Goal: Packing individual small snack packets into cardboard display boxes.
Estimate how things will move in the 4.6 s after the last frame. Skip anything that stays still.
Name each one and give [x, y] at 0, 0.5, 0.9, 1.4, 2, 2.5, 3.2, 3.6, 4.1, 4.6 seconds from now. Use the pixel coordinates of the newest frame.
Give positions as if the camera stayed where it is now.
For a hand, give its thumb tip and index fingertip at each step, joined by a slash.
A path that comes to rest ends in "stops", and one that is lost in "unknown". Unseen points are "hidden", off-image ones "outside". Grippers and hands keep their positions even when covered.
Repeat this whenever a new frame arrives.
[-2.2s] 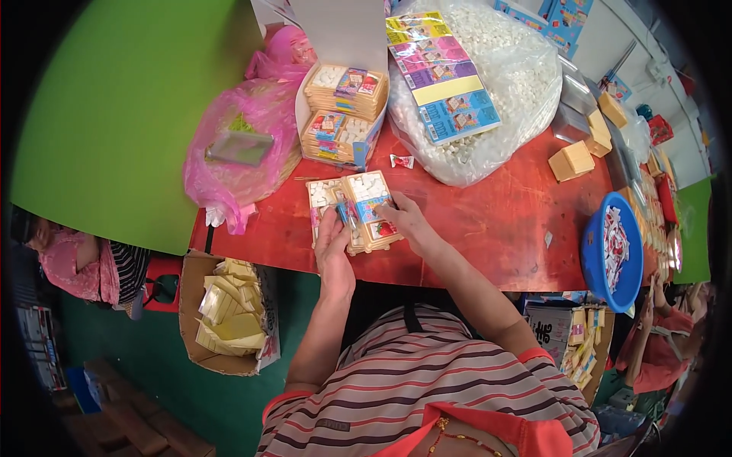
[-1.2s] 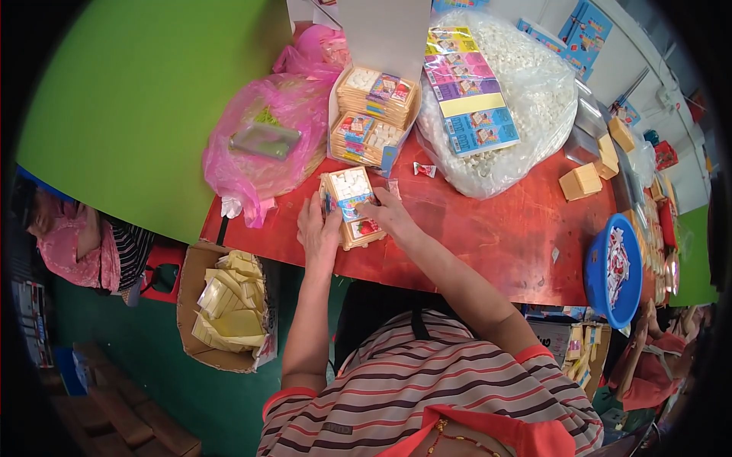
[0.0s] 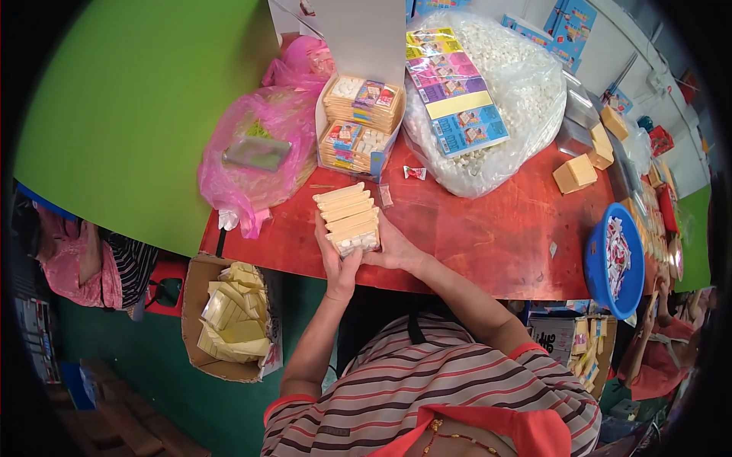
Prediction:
stack of snack packets: [348, 218] [341, 217] [373, 126] [353, 112] [353, 110] [354, 111] [356, 117] [353, 118] [349, 122] [357, 124]
cardboard display box with white lid: [359, 126] [359, 126] [359, 126] [360, 141] [361, 142] [359, 138] [356, 138] [356, 134] stops
left hand: [359, 251]/[322, 213] [337, 239]/[323, 213] [326, 153]/[306, 136] [318, 135]/[315, 122] [317, 136]/[315, 123] [317, 134]/[315, 125] [379, 180]/[373, 169] [379, 177]/[377, 171] [379, 175]/[382, 167] [363, 175]/[361, 160]
right hand: [355, 261]/[359, 201] [356, 257]/[356, 198] [374, 144]/[367, 109] [347, 118]/[349, 118] [347, 116]/[350, 121] [347, 109]/[345, 115] [346, 109]/[337, 113] [340, 112]/[334, 116] [338, 119]/[330, 120] [350, 127]/[347, 134]

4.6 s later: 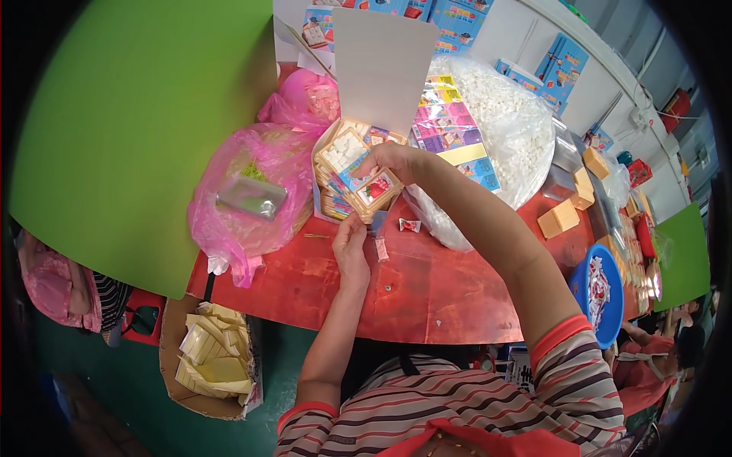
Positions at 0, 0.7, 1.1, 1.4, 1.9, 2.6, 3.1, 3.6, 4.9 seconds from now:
stack of snack packets: [358, 173] [350, 178] [348, 175] [344, 174] [343, 181] [347, 184] [353, 189] [351, 184] [346, 185]
left hand: [361, 225]/[358, 208] [362, 210]/[346, 198] [368, 213]/[344, 201] [371, 215]/[348, 198] [366, 221]/[343, 203] [354, 214]/[335, 196] [371, 210]/[347, 182] [382, 204]/[346, 176] [357, 209]/[338, 197]
right hand: [352, 175]/[347, 181] [355, 187]/[352, 179] [357, 189]/[361, 148] [349, 199]/[348, 152] [350, 209]/[342, 161] [344, 202]/[337, 160] [348, 158]/[337, 166] [343, 173]/[332, 158] [353, 163]/[353, 154]

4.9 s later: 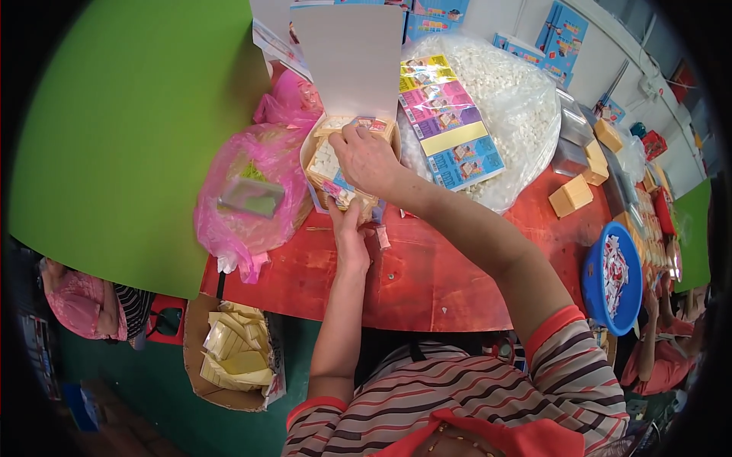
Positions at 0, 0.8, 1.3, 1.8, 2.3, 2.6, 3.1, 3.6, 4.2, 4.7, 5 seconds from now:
stack of snack packets: [341, 177] [342, 166] [338, 165] [335, 174] [335, 171] [338, 171] [355, 174] [373, 163] [377, 155] [376, 157] [385, 155]
left hand: [353, 200]/[336, 189] [358, 178]/[339, 165] [363, 180]/[335, 172] [359, 192]/[345, 176] [346, 194]/[324, 176] [342, 199]/[324, 181] [331, 194]/[331, 152] [358, 190]/[344, 146] [340, 194]/[349, 145] [336, 191]/[351, 145] [344, 195]/[356, 144]
right hand: [345, 155]/[344, 146] [354, 173]/[347, 137] [359, 170]/[347, 134] [351, 185]/[345, 145] [347, 184]/[345, 146] [348, 186]/[345, 150] [348, 193]/[338, 151] [358, 144]/[353, 137] [378, 196]/[369, 154] [381, 199]/[373, 149] [392, 205]/[385, 154]

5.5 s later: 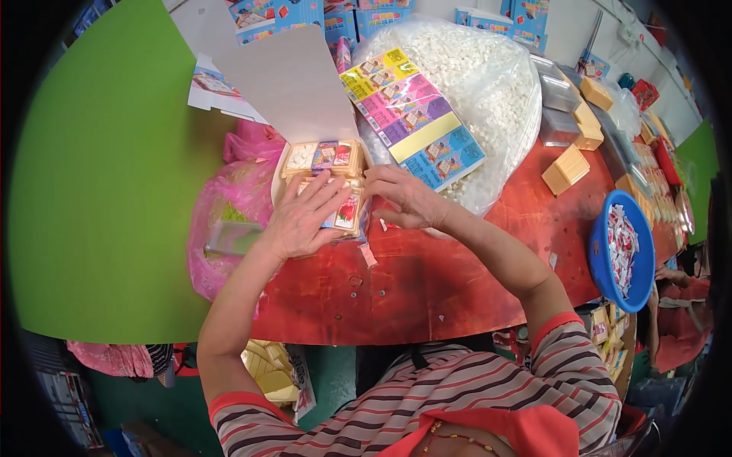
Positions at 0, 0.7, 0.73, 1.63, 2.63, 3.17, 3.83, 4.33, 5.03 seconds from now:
stack of snack packets: [329, 207] [376, 260] [376, 260] [376, 260] [376, 260] [376, 260] [370, 262] [357, 260] [362, 273]
cardboard display box with white lid: [324, 189] [324, 188] [325, 187] [346, 221] [358, 237] stops
snack packet with blue label: hidden hidden hidden hidden [456, 350] [452, 281] [375, 250] [366, 247] [384, 273]
left hand: [337, 231]/[345, 185] [280, 183]/[268, 165] [276, 184]/[270, 170] [315, 252]/[295, 205] [436, 351]/[439, 334] [407, 307]/[400, 282] [358, 293]/[355, 276] [315, 295]/[301, 278] [364, 306]/[332, 283]
right hand: [379, 216]/[364, 191] [365, 194]/[370, 166] [365, 192]/[368, 165] [376, 191]/[373, 182] [444, 289]/[440, 271] [451, 301]/[437, 271] [393, 264]/[363, 248] [373, 278]/[349, 242] [386, 289]/[362, 255]

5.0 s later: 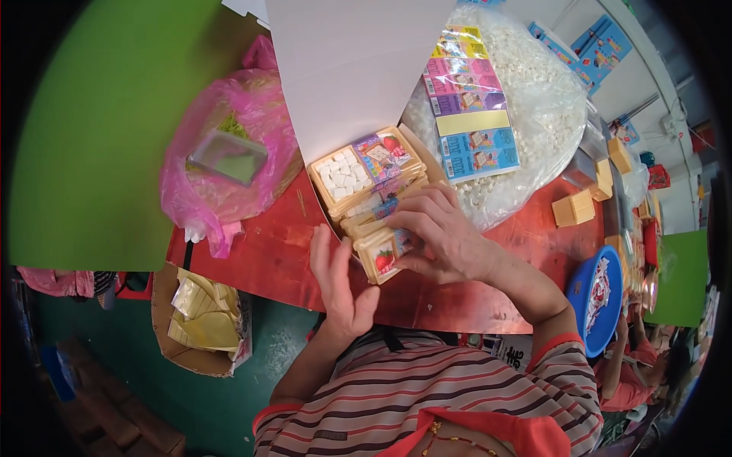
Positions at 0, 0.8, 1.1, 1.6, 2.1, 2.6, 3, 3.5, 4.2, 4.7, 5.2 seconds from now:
stack of snack packets: [395, 242] [381, 234] [382, 233] [384, 236] [388, 235] [395, 228] [390, 225] [394, 222] [414, 241] stops
snack packet with blue label: [398, 246] [332, 293] [328, 282] [333, 283] [333, 283] [333, 283] [333, 283] [330, 281] [345, 307] [409, 314] [405, 221]
left hand: [370, 277]/[342, 241] [301, 293]/[299, 281] [296, 270]/[279, 254] [335, 222]/[343, 190] [342, 200]/[350, 182] [343, 196]/[353, 178] [343, 200]/[352, 179] [327, 319]/[331, 273] [334, 316]/[347, 294] [374, 351]/[371, 321] [354, 275]/[351, 236]
right hand: [402, 265]/[393, 220] [402, 246]/[383, 220] [399, 254]/[374, 208] [391, 258]/[376, 217] [371, 231]/[376, 215] [383, 235]/[370, 209] [384, 242]/[372, 215] [387, 238]/[377, 215] [364, 336]/[367, 293] [435, 332]/[415, 295] [434, 232]/[403, 207]

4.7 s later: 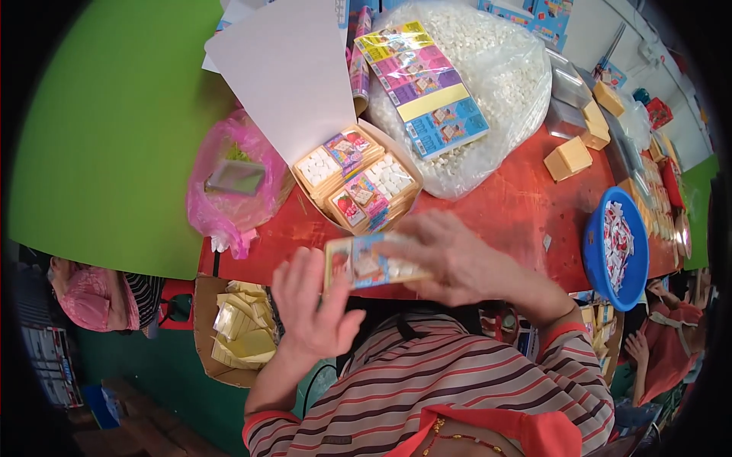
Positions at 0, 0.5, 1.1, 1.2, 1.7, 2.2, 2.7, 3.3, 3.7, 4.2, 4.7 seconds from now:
cardboard display box with white lid: [357, 179] [357, 179] [353, 183] [352, 183] [356, 182] [348, 184] [352, 182] [356, 182] [345, 195] [354, 196] [356, 194]
snack packet with blue label: [375, 259] [370, 190] [363, 185] [362, 188] [382, 183] [382, 196] [364, 196] stops
left hand: [354, 301]/[340, 266] [335, 241]/[325, 207] [319, 227]/[316, 197] [321, 227]/[322, 198] [382, 195]/[382, 155] [387, 213]/[392, 169] [350, 179]/[331, 137] [314, 192]/[283, 172] [306, 190]/[301, 166] [340, 193]/[308, 171] [350, 196]/[312, 170]
right hand: [415, 284]/[382, 246] [410, 201]/[369, 181] [391, 171]/[364, 162] [391, 177]/[361, 165] [414, 184]/[393, 131] [408, 194]/[396, 161] [384, 196]/[385, 150] [393, 154]/[394, 123] [361, 196]/[368, 146] [337, 199]/[327, 166] [395, 150]/[397, 130]

